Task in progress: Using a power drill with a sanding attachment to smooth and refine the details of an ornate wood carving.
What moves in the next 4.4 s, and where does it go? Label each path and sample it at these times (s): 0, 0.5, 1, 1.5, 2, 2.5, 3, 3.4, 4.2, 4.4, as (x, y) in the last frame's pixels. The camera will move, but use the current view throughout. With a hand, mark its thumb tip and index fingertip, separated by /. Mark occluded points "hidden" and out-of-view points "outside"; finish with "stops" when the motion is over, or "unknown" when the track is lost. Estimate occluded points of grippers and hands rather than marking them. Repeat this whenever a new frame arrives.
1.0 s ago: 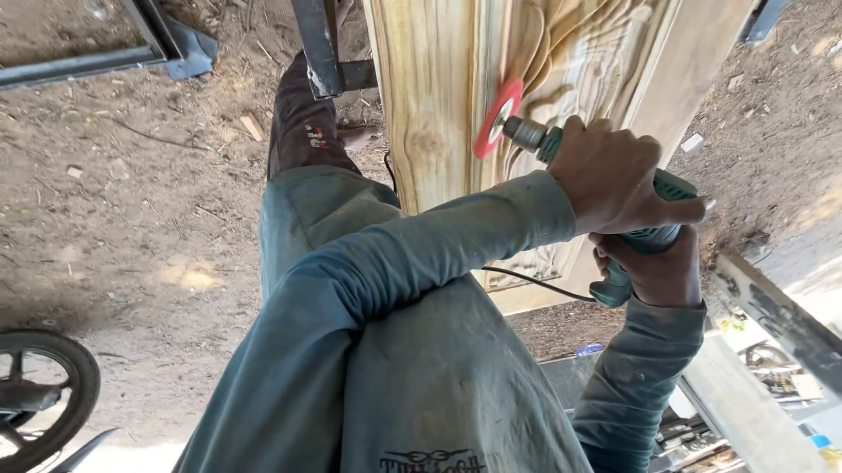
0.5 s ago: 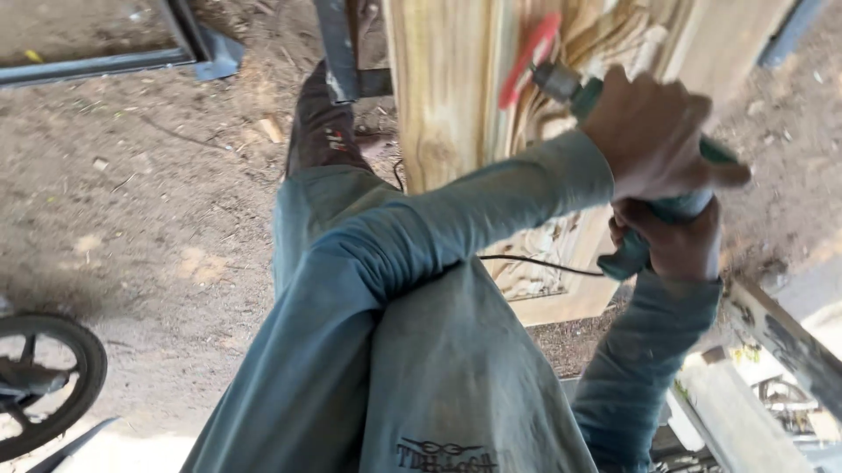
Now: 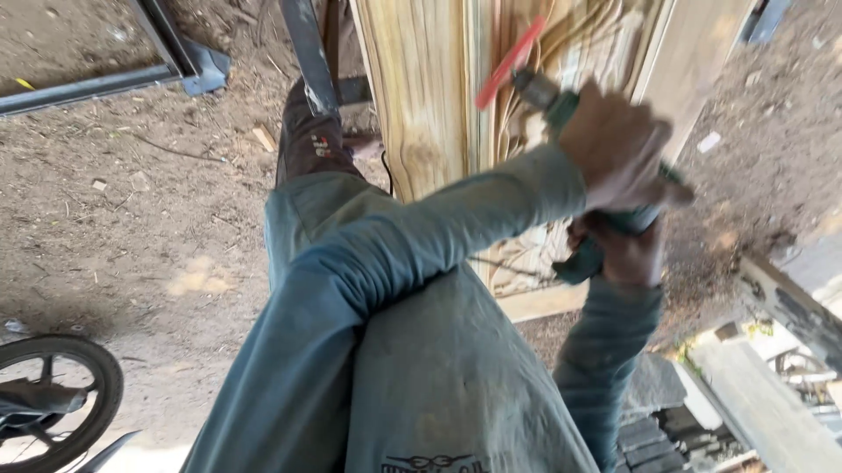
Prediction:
green power drill with red sanding disc: (600, 151) (569, 164) (555, 161) (565, 182) (642, 73) (648, 35) (637, 48) (635, 42) (638, 45) (638, 32)
left hand: (691, 186)/(626, 148) (627, 224)/(587, 181) (595, 240)/(564, 181) (620, 245)/(580, 199) (743, 115)/(658, 88) (783, 34)/(693, 36) (769, 18)/(668, 38) (768, 11)/(670, 26) (759, 23)/(672, 23) (771, 38)/(682, 29)
right hand: (583, 213)/(597, 195) (545, 227)/(551, 221) (522, 222)/(526, 212) (534, 237)/(547, 219) (717, 139)/(673, 127) (747, 56)/(675, 108) (741, 28)/(671, 75) (744, 31)/(668, 77) (739, 48)/(684, 81) (742, 57)/(663, 92)

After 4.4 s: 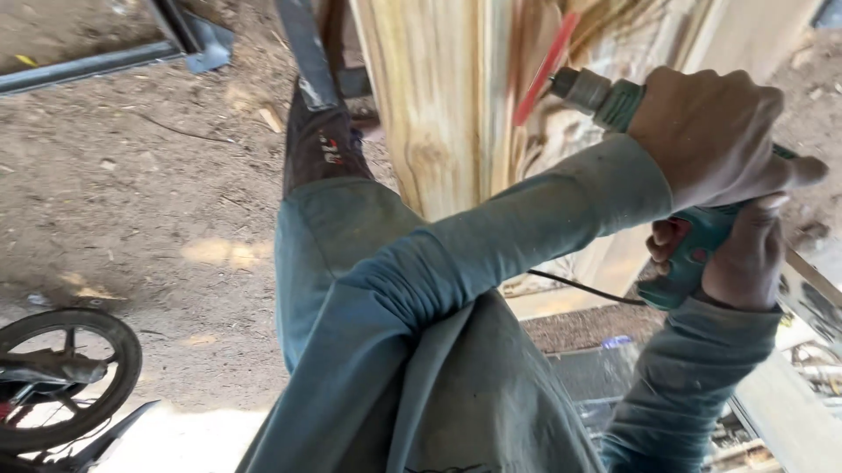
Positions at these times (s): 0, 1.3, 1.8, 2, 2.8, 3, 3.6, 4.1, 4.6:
green power drill with red sanding disc: (682, 142) (679, 155) (711, 134) (696, 146) (686, 153) (696, 141) (679, 168) (684, 115) (642, 196)
left hand: (814, 185)/(727, 150) (826, 183)/(724, 158) (826, 185)/(724, 159) (809, 185)/(720, 157) (810, 195)/(715, 163) (815, 198)/(719, 164) (800, 204)/(694, 184) (824, 169)/(730, 127) (742, 232)/(662, 214)
right hand: (779, 207)/(695, 204) (787, 193)/(703, 199) (805, 191)/(706, 195) (786, 198)/(701, 196) (779, 206)/(705, 197) (795, 199)/(706, 198) (757, 214)/(700, 200) (767, 193)/(730, 163) (709, 245)/(683, 222)

